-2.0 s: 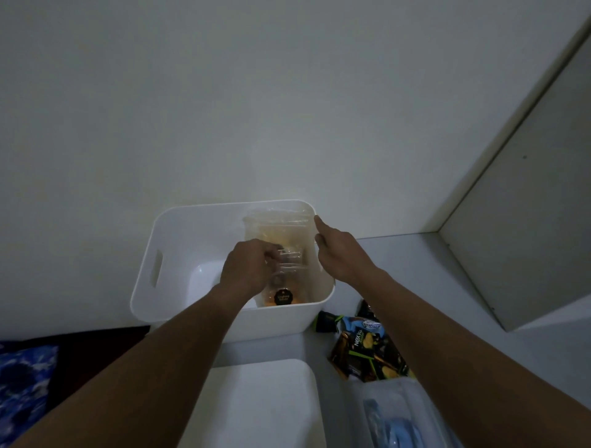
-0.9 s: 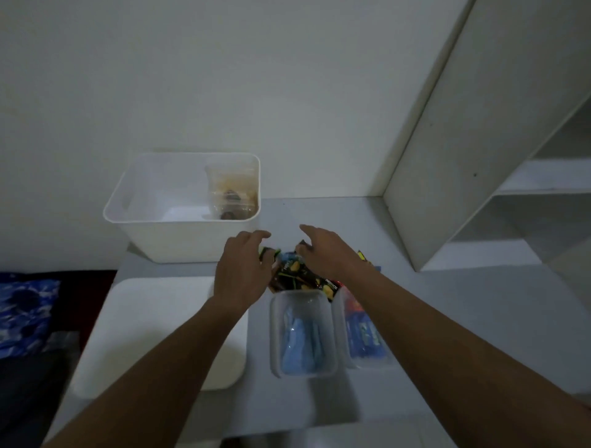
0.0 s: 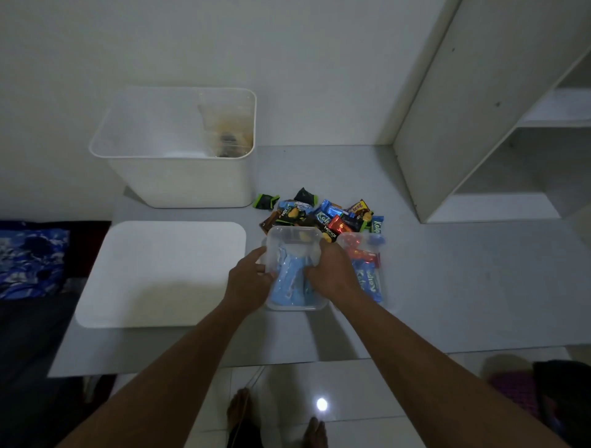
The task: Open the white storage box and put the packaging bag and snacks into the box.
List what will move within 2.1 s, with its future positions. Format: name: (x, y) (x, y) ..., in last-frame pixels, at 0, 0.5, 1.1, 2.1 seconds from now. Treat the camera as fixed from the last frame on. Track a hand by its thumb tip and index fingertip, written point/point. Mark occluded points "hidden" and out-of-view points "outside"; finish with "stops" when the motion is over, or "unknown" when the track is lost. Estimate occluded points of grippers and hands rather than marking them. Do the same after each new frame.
clear container of light blue packets: (295, 268) (346, 243) (364, 264) (303, 166)
clear container of red and blue snacks: (365, 268) (365, 268) (363, 308) (305, 218)
left hand: (275, 274)/(267, 250) (338, 245)/(343, 219) (367, 269)/(352, 241) (279, 160)/(259, 118)
right hand: (308, 267)/(315, 250) (362, 242)/(380, 216) (387, 263)/(405, 239) (321, 158)/(341, 115)

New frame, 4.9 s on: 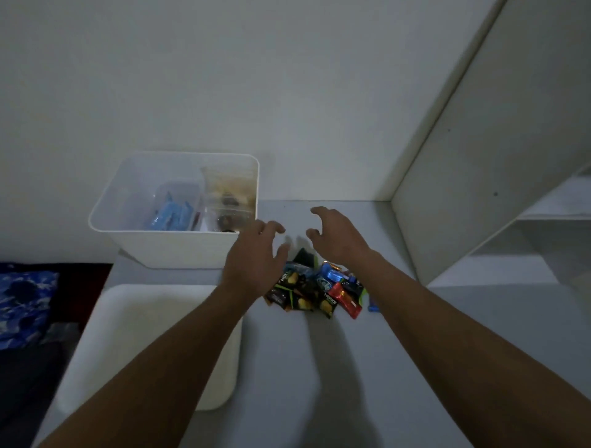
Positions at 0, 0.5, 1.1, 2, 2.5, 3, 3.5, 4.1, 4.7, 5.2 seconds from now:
handful of dark snack packets: (294, 290) (293, 285) (292, 286) (248, 177) (168, 157) (218, 189) hidden hidden hidden hidden
handful of blue and red snack packets: (342, 290) (343, 280) (336, 270) (296, 182) (205, 194) hidden hidden hidden hidden hidden
handful of light blue, red and brown snack packets: hidden hidden (292, 284) (292, 284) (292, 284) (292, 284) (292, 284) (294, 280) (301, 283) (243, 202)
handful of blue and brown snack packets: hidden hidden hidden (325, 269) hidden hidden hidden (329, 268) (331, 264) (280, 196)
left hand: (286, 245)/(282, 232) (315, 301)/(307, 274) (308, 292)/(303, 277) (250, 187)/(245, 168) (166, 156)/(158, 148) (217, 187)/(210, 170) (235, 201)/(231, 194) (318, 295)/(305, 263) (307, 283)/(304, 273) (252, 201)/(244, 187)
right hand: (309, 229)/(314, 208) (327, 289)/(330, 266) (331, 271)/(332, 264) (292, 174)/(294, 174) (197, 187)/(201, 190) (233, 186)/(253, 173) (253, 188)/(266, 177) (319, 271)/(325, 249) (323, 269)/(330, 260) (277, 202)/(284, 192)

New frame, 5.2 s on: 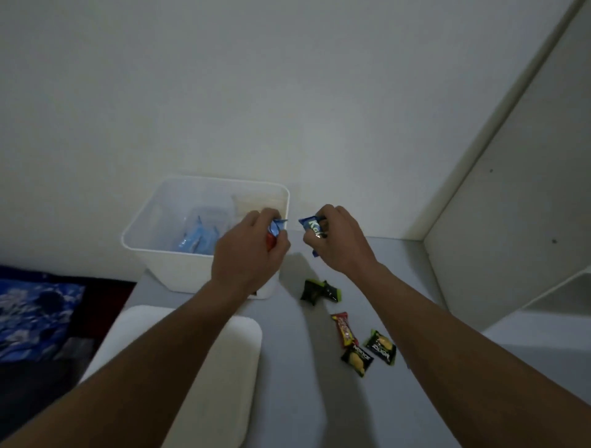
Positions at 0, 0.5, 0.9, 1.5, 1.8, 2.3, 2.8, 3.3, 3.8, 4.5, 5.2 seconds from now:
handful of light blue, red and brown snack packets: (274, 231) (210, 174) (248, 223) hidden hidden hidden hidden hidden hidden hidden hidden
black and red-yellow snack packets: (353, 349) (353, 349) (353, 349) (353, 349) (353, 349) (349, 350) (332, 341) (238, 203) (223, 206) hidden hidden
black and yellow cookie packet: (380, 346) (380, 346) (380, 346) (380, 346) (380, 346) (397, 345) (389, 310) (272, 191) hidden hidden hidden
left hand: (283, 230)/(277, 216) (217, 171)/(209, 165) (250, 207)/(250, 209) (291, 251)/(288, 247) (362, 339)/(355, 311) (357, 362)/(347, 346) (329, 349)/(325, 342) (242, 210)/(232, 201) (225, 203)/(217, 196) (304, 295)/(300, 288) (309, 312)/(311, 301)
right hand: (308, 234)/(315, 224) (253, 215)/(264, 198) (265, 209)/(283, 200) (312, 236)/(325, 229) (371, 309)/(378, 294) (383, 345)/(392, 341) (373, 306)/(384, 308) (282, 201)/(292, 206) (262, 214)/(275, 211) (310, 239)/(318, 230) (341, 300)/(342, 299)

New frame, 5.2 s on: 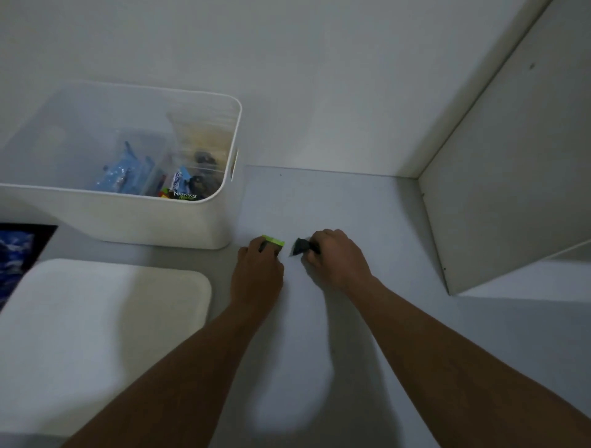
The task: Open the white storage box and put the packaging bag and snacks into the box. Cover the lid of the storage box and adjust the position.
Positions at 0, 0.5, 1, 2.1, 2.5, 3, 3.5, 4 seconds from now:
white storage box lid: (92, 340) (92, 340) (92, 340) (92, 340) (88, 348) (18, 357) outside (62, 133)
black and green snack packet: (272, 244) (238, 188) (138, 133) hidden hidden hidden hidden hidden
black and green snack packet: (303, 247) (273, 170) hidden hidden hidden hidden hidden hidden
left hand: (272, 264)/(276, 251) (231, 214)/(238, 193) (125, 145)/(133, 122) (23, 340)/(12, 295) (29, 365)/outside outside outside outside
right hand: (312, 250)/(314, 248) (284, 175)/(285, 174) (192, 138)/(212, 124) (141, 311)/(175, 267) (151, 373)/(203, 339) (111, 405)/(166, 351) (42, 319)/(138, 254) (143, 146)/(201, 138)

